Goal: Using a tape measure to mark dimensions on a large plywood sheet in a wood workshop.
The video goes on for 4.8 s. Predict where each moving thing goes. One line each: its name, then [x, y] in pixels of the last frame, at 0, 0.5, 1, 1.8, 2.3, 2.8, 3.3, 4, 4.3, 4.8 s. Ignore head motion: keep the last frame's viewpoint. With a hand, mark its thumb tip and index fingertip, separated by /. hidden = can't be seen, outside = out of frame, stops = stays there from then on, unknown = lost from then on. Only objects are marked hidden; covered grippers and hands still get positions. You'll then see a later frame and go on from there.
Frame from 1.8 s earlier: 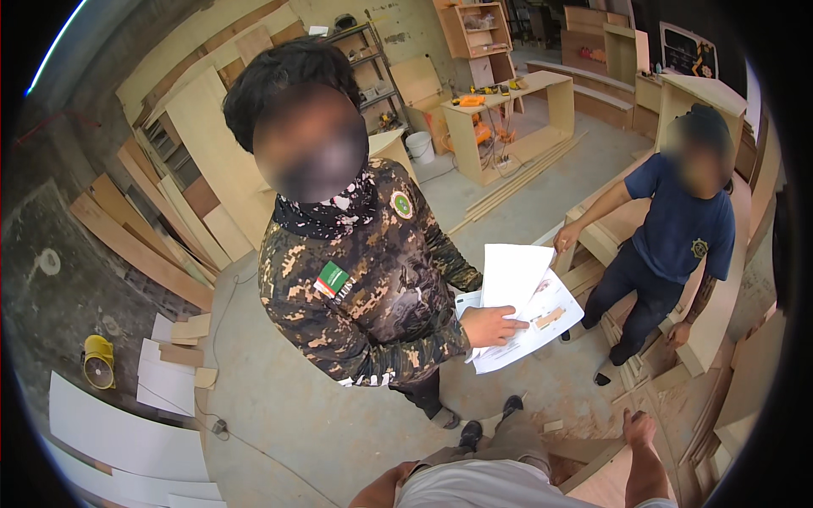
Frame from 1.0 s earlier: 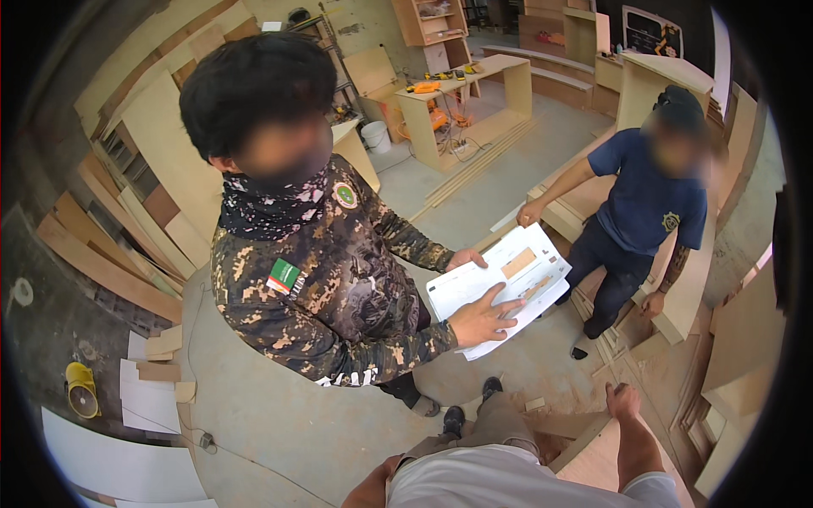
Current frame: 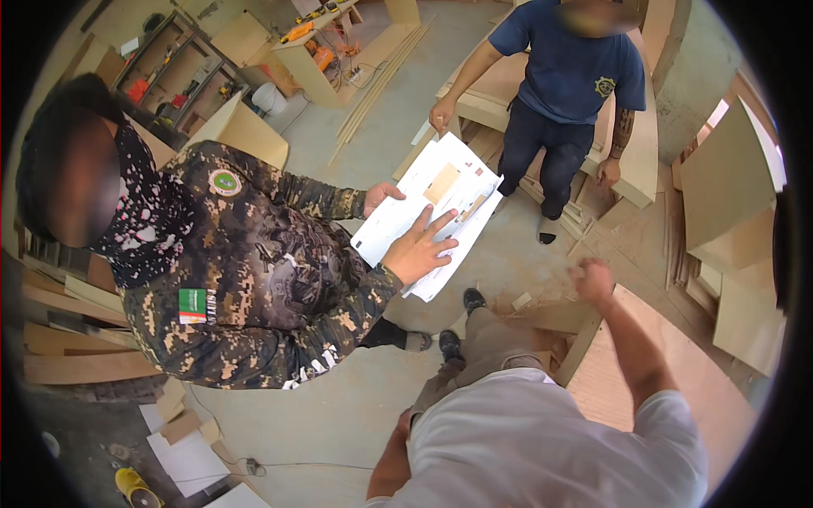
stack of printed furniture drawings: [429, 213] [422, 215] [408, 232] [437, 214] [481, 210] [476, 273] [452, 262] [442, 193] [455, 185] [498, 193]
yellow and black tape measure: hidden hidden hidden [395, 414] [424, 379] [442, 370] [437, 360] [434, 305] [451, 298] [483, 304]
left hand: [419, 415]/[421, 407] [416, 410]/[417, 402] [420, 418]/[419, 407] [393, 401]/[389, 401] [432, 360]/[437, 354] [467, 340]/[477, 319] [443, 318]/[449, 305] [429, 269]/[439, 267] [444, 261]/[453, 255] [470, 271]/[473, 267]
right hand: [564, 268]/[574, 269] [459, 215]/[463, 222] [448, 240]/[446, 239] [484, 202]/[478, 201] [540, 183]/[529, 187] [532, 237]/[529, 240] [515, 248]/[512, 243] [488, 173]/[491, 179] [493, 162]/[497, 168] [526, 174]/[525, 178]

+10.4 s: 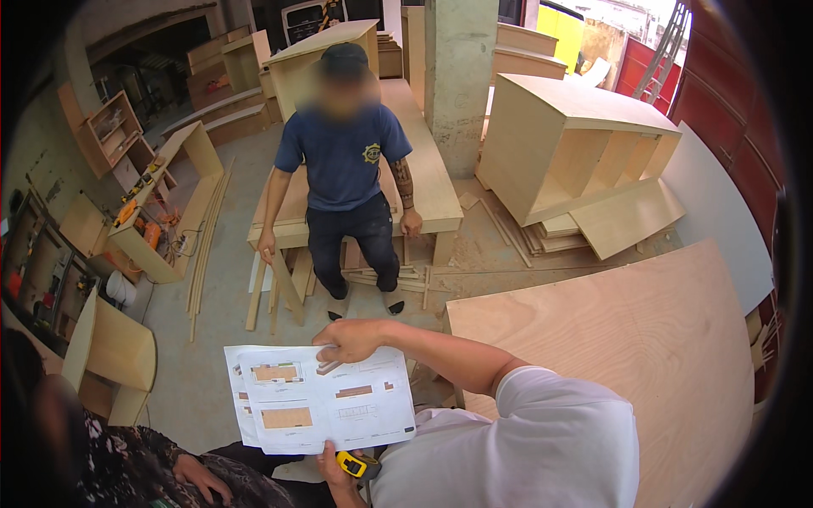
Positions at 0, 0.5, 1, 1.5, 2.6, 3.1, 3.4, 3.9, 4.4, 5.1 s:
yellow and black tape measure: [353, 465] [353, 463] [358, 461] [360, 461] [362, 460] [360, 458] [359, 459] [361, 460] [361, 459] [365, 445]
left hand: [326, 442]/[333, 428] [322, 441]/[331, 427] [322, 438]/[327, 426] [325, 438]/[333, 428] [331, 440]/[335, 432] [329, 438]/[335, 430] [328, 437]/[335, 429] [329, 436]/[335, 429] [328, 437]/[337, 430] [333, 427]/[341, 420]
right hand: [322, 358]/[325, 357] [319, 358]/[323, 356] [320, 356]/[324, 354] [319, 358]/[327, 354] [323, 367]/[328, 363] [324, 364]/[328, 360] [324, 363]/[328, 359] [320, 352]/[326, 351] [318, 350]/[326, 348] [304, 353]/[312, 347]

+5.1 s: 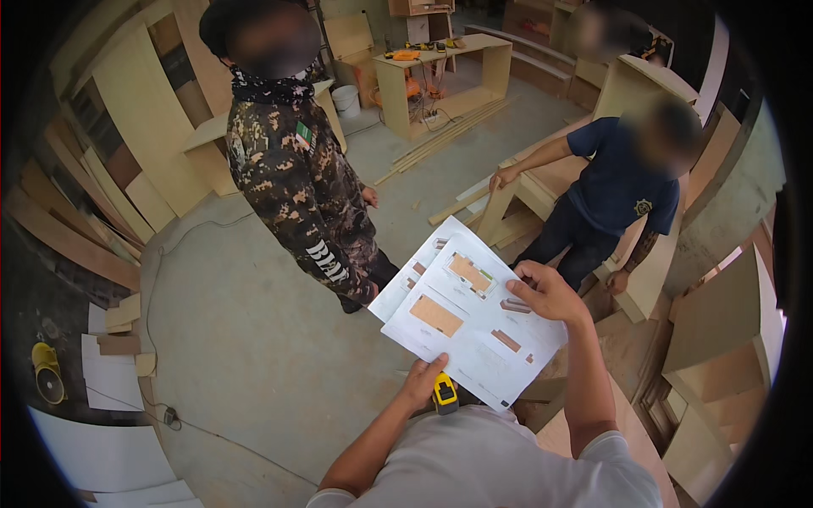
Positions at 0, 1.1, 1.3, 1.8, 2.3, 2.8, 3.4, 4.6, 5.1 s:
stack of printed furniture drawings: [470, 314] [471, 306] [471, 307] [477, 294] [463, 327] [451, 368] [413, 290] [410, 234] [394, 232]
yellow and black tape measure: [445, 392] [457, 388] [456, 391] [457, 383] [447, 403] [440, 430] [424, 382] [416, 338] [401, 307]
left hand: [445, 355]/[454, 357] [451, 350]/[459, 351] [451, 353]/[457, 351] [452, 346]/[459, 347] [443, 367]/[449, 366] [433, 396]/[439, 392] [402, 337]/[407, 325] [400, 294]/[403, 286] [385, 274]/[395, 276]
right hand: [510, 286]/[516, 288] [498, 272]/[499, 261] [499, 268]/[498, 258] [496, 252]/[479, 227] [479, 281]/[458, 251] [464, 330]/[453, 307] [461, 352]/[460, 342] [452, 294]/[448, 281] [522, 291]/[523, 267]

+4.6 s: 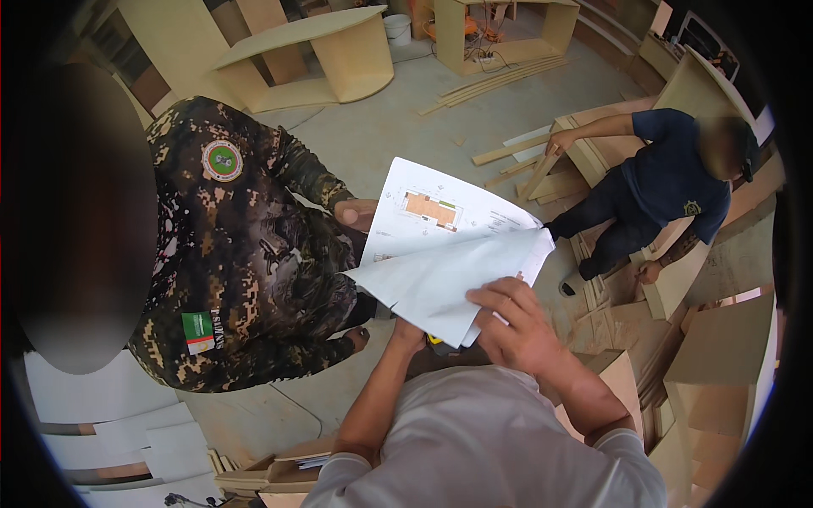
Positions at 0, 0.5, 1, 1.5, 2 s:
stack of printed furniture drawings: [450, 250] [430, 223] [434, 218] [423, 178] [423, 178]
yellow and black tape measure: [438, 342] [427, 304] [424, 290] [397, 356] hidden
left hand: [428, 293]/[432, 276] [414, 265]/[425, 266] [409, 260]/[421, 253] [417, 338]/[419, 328] [395, 405]/[404, 410]
right hand: [486, 334]/[485, 322] [559, 300]/[567, 274] [610, 335]/[617, 340] [618, 340]/[620, 353] [614, 378]/[616, 383]

